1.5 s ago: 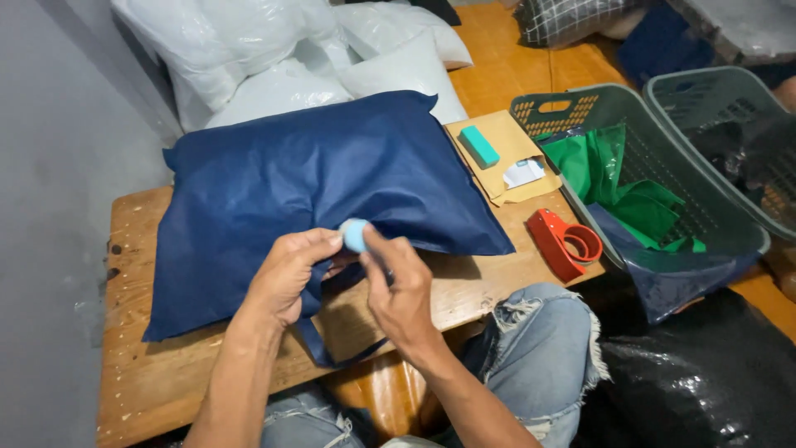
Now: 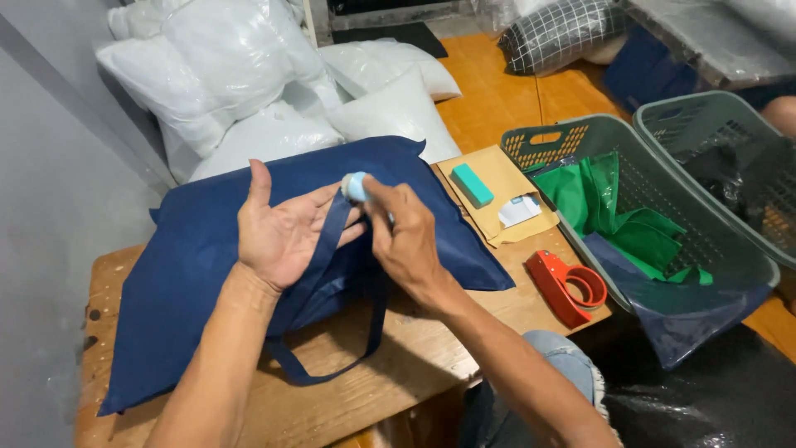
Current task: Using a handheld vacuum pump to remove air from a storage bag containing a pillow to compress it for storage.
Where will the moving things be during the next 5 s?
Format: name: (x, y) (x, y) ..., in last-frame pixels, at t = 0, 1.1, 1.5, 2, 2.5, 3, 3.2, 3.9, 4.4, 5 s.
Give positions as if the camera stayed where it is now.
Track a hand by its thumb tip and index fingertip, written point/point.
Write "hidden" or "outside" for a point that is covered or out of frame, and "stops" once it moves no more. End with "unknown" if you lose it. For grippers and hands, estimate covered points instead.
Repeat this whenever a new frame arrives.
navy pillow bag with handles: (298, 255) (296, 249) (314, 239) (302, 236) (299, 243) (295, 245) stops
small light blue brush: (357, 188) (314, 237) (311, 230) (333, 192) (302, 216) (295, 222) (286, 243) (272, 270) (267, 283) (322, 196)
left hand: (247, 167)/(349, 184) (235, 148)/(345, 172) (238, 148)/(344, 173) (329, 172)/(331, 166) (327, 177)/(333, 176) (331, 177)/(338, 176) (329, 177)/(337, 176) (325, 176)/(335, 175) stops
right hand: (367, 215)/(358, 188) (333, 245)/(317, 234) (328, 240)/(314, 224) (338, 207)/(334, 187) (317, 224)/(303, 212) (305, 241)/(293, 232) (301, 251)/(289, 243) (285, 290)/(272, 283) (283, 298)/(265, 285) (336, 209)/(325, 194)

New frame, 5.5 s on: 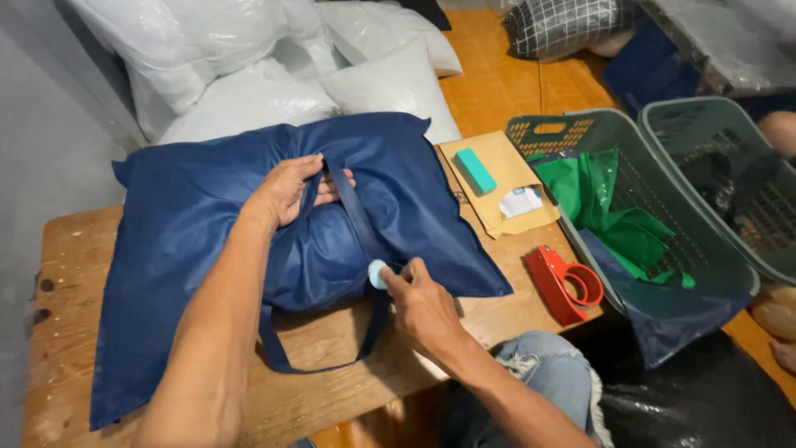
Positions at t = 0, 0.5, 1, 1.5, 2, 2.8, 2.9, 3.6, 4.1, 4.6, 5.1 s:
navy pillow bag with handles: (289, 230) (284, 229) (286, 228) (289, 230) (301, 229) (292, 236) (291, 241) (299, 232) (305, 227) (303, 224) (303, 220)
small light blue brush: (379, 274) (392, 261) (377, 270) (363, 251) (378, 214) (371, 223) (371, 227) (322, 312) (291, 315) (268, 332) (348, 292)
left hand: (321, 159)/(330, 157) (316, 162)/(327, 166) (316, 158)/(326, 157) (327, 158)/(334, 159) (309, 250)/(294, 209) (263, 371)/(237, 338) (268, 356)/(249, 334) (247, 302)/(245, 307) (255, 295)/(251, 306) (253, 296)/(255, 306) (234, 309)/(233, 321)
right hand: (394, 287)/(381, 269) (393, 286)/(392, 261) (371, 292)/(376, 269) (342, 265)/(369, 236) (368, 227)/(372, 225) (370, 235)/(371, 228) (369, 237)/(371, 231) (326, 321)/(332, 288) (287, 337)/(289, 305) (272, 348)/(271, 317) (348, 311)/(353, 279)

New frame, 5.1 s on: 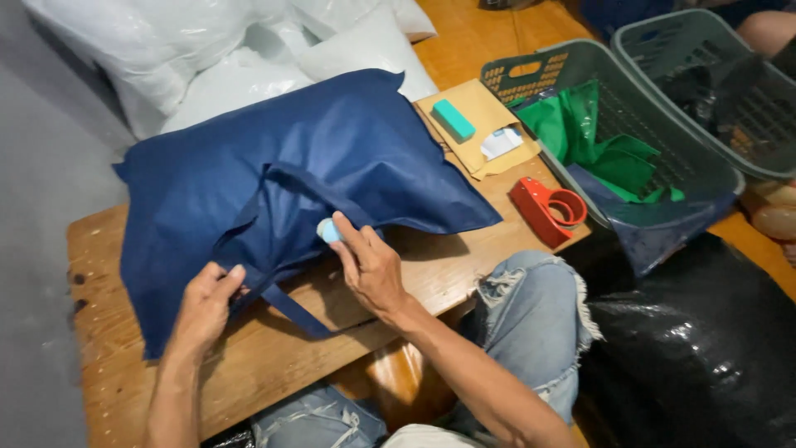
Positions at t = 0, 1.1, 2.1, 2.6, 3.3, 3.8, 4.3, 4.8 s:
navy pillow bag with handles: (289, 184) (283, 190) (282, 202) (278, 213) (274, 207) (267, 211) (270, 219) (267, 222)
small light blue brush: (330, 230) (459, 246) (404, 320) (387, 329) (372, 331) (342, 360) (368, 328) (376, 312)
left hand: (239, 269)/(241, 280) (227, 310)/(224, 294) (364, 367)/(379, 357) (350, 357)/(365, 339) (343, 362)/(353, 344) (326, 385)/(337, 369) (317, 393)/(316, 364) (327, 362)/(368, 345)
right hand: (332, 247)/(332, 218) (445, 260)/(448, 256) (418, 334)/(412, 301) (404, 346)/(390, 330) (389, 348)/(376, 333) (366, 372)/(352, 354) (383, 343)/(373, 324) (387, 334)/(372, 311)

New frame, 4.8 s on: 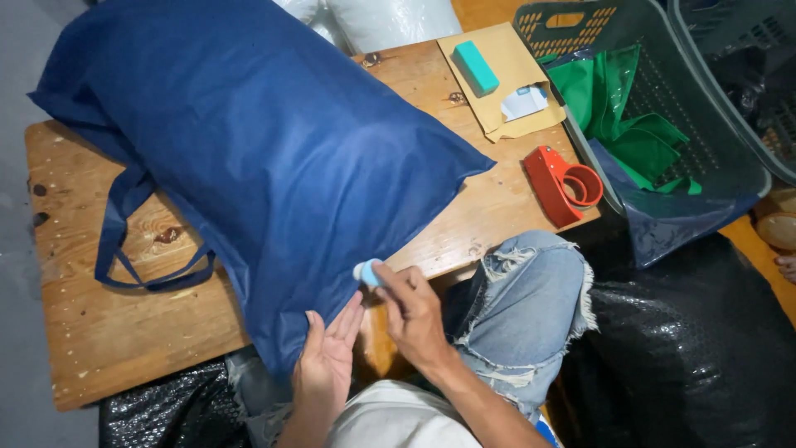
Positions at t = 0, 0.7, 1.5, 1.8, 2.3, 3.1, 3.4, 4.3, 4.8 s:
navy pillow bag with handles: (252, 149) (248, 162) (249, 170) (251, 172) (241, 170) (263, 172) stops
small light blue brush: (371, 273) (360, 278) (386, 268) (368, 283) (400, 261) (437, 256) (466, 242) (473, 243) (498, 246)
left hand: (310, 314)/(354, 299) (313, 312)/(349, 299) (327, 308)/(368, 296) (322, 319)/(348, 308) (338, 290)/(375, 284) (377, 275)/(409, 271) (398, 270)/(429, 269) (433, 249)/(451, 236) (441, 281)/(450, 280)
right hand: (379, 297)/(367, 271) (380, 304)/(364, 274) (397, 294)/(385, 265) (389, 306)/(373, 276) (407, 292)/(397, 259) (443, 283)/(441, 252) (470, 269)/(468, 238) (484, 258)/(483, 233) (488, 259)/(508, 232)

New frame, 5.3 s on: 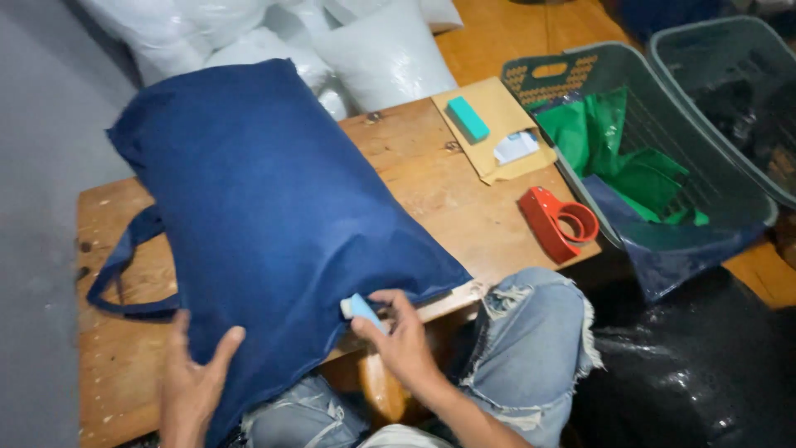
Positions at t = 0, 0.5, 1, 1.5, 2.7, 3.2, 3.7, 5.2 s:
navy pillow bag with handles: (267, 230) (279, 228) (274, 229) (265, 233) (341, 225) (292, 187) (309, 169) (306, 178)
small light blue brush: (363, 312) (423, 275) (407, 320) (433, 245) (447, 360) (393, 280) (450, 274) (286, 359)
left hand: (238, 336)/(189, 318) (339, 356)/(316, 340) (299, 374)/(287, 369) (273, 370)/(254, 379) (274, 312)/(243, 286) (273, 284)/(267, 312) (282, 357)/(282, 352) (263, 376)/(274, 375)
right hand: (359, 325)/(371, 304) (406, 288)/(419, 263) (397, 338)/(396, 328) (421, 253)/(422, 237) (489, 333)/(474, 323) (394, 227)/(392, 239) (438, 248)/(442, 255) (310, 371)/(295, 353)

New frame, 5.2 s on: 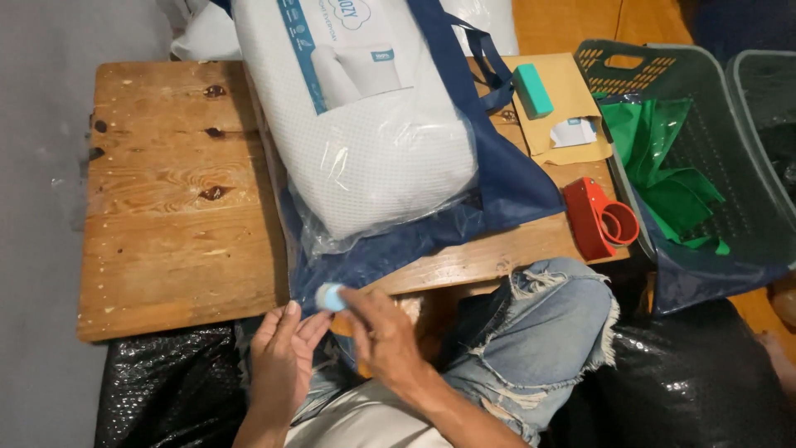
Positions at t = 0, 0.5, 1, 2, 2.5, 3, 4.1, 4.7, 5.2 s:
navy pillow bag with handles: (379, 112) (379, 118) (371, 123) (372, 129) (363, 130) (364, 135) (363, 126) (357, 132) (356, 133)
small light blue brush: (331, 297) (357, 290) (378, 278) (375, 279) (395, 278) (385, 290) (390, 276) (431, 267) (422, 276)
left hand: (293, 310)/(302, 311) (304, 307)/(314, 304) (289, 312)/(319, 309) (329, 294)/(359, 299) (318, 296)/(362, 294) (338, 287)/(373, 294) (357, 281)/(376, 290) (367, 273)/(395, 283) (393, 267)/(426, 271)
right hand: (352, 315)/(343, 293) (371, 307)/(365, 284) (383, 298)/(380, 276) (388, 300)/(384, 273) (399, 296)/(398, 274) (397, 305)/(396, 282) (404, 296)/(404, 268) (434, 287)/(436, 265) (431, 293)/(433, 269)

